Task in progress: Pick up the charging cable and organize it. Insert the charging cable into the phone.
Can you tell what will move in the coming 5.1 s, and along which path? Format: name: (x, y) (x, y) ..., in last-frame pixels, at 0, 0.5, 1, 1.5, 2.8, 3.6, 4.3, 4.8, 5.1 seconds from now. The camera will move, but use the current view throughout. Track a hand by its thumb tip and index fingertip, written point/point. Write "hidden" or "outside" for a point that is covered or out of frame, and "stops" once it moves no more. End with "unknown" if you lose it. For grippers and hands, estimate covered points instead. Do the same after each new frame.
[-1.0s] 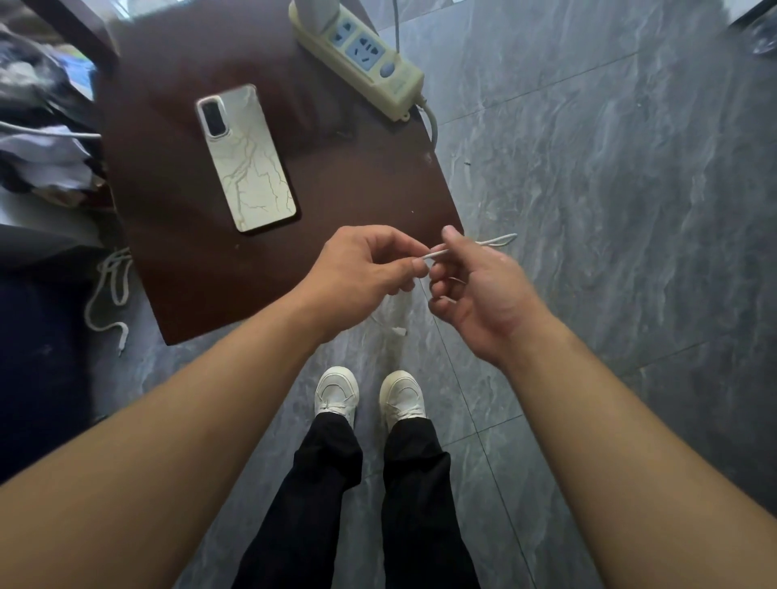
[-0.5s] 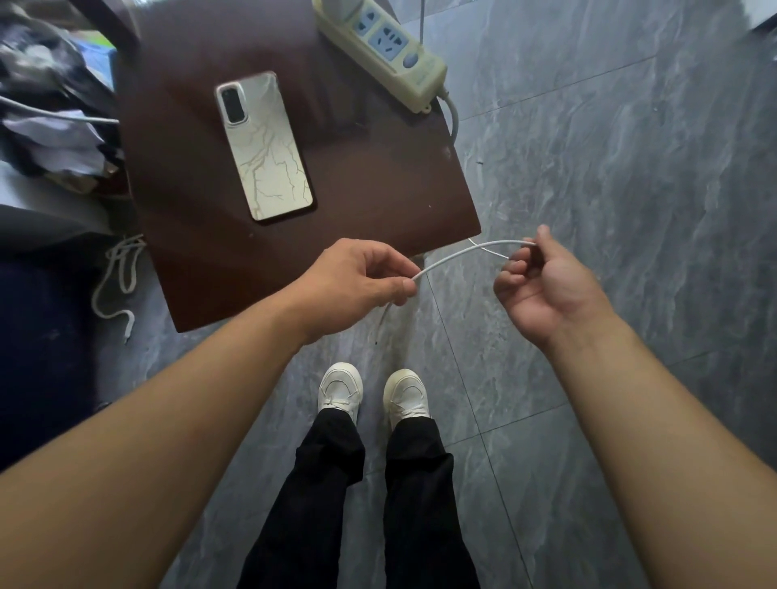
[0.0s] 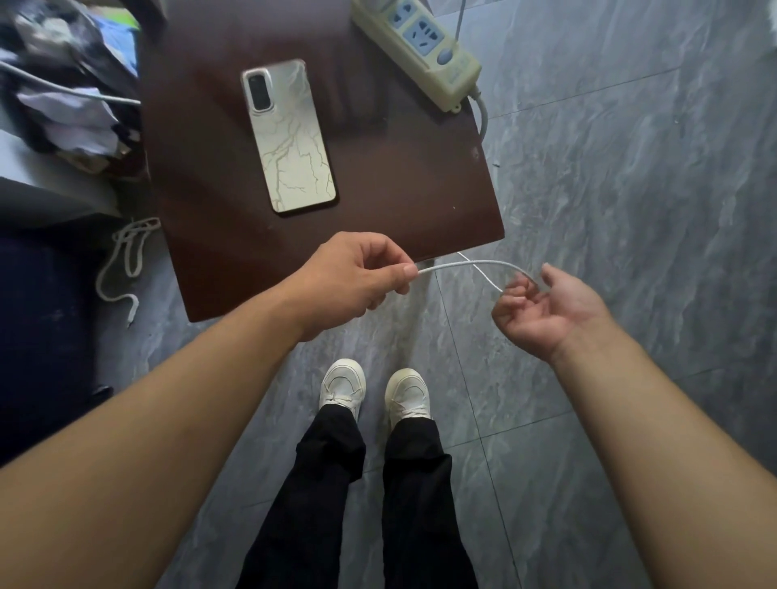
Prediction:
white charging cable: (467, 262) (394, 288) (344, 255) (305, 246) (309, 220) stops
left hand: (411, 270)/(407, 279) (403, 253)/(400, 257) (344, 243)/(336, 232) (307, 232)/(297, 231) (335, 127)/(269, 59) (333, 131)/(268, 61) (332, 130)/(265, 56) (329, 128)/(264, 57) (328, 117)/(261, 48)
right hand: (537, 267)/(524, 276) (398, 259)/(389, 251) (350, 254)/(343, 265) (298, 220)/(296, 232) (307, 224)/(312, 223) (311, 217)/(314, 231) (311, 218)/(312, 226) (308, 218)/(306, 223) (315, 217)/(307, 218)

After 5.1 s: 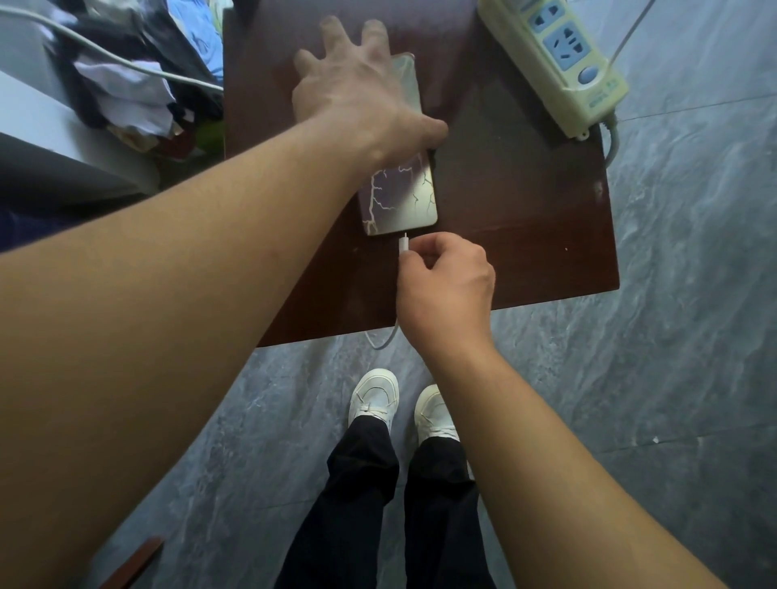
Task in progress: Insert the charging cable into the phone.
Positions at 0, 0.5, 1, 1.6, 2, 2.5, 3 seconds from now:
right hand: (413, 248)/(400, 248) (421, 246)/(409, 241) (431, 251)/(413, 261) (414, 249)/(408, 256) (410, 249)/(410, 250) (406, 239)/(403, 241) (406, 238)/(400, 251)

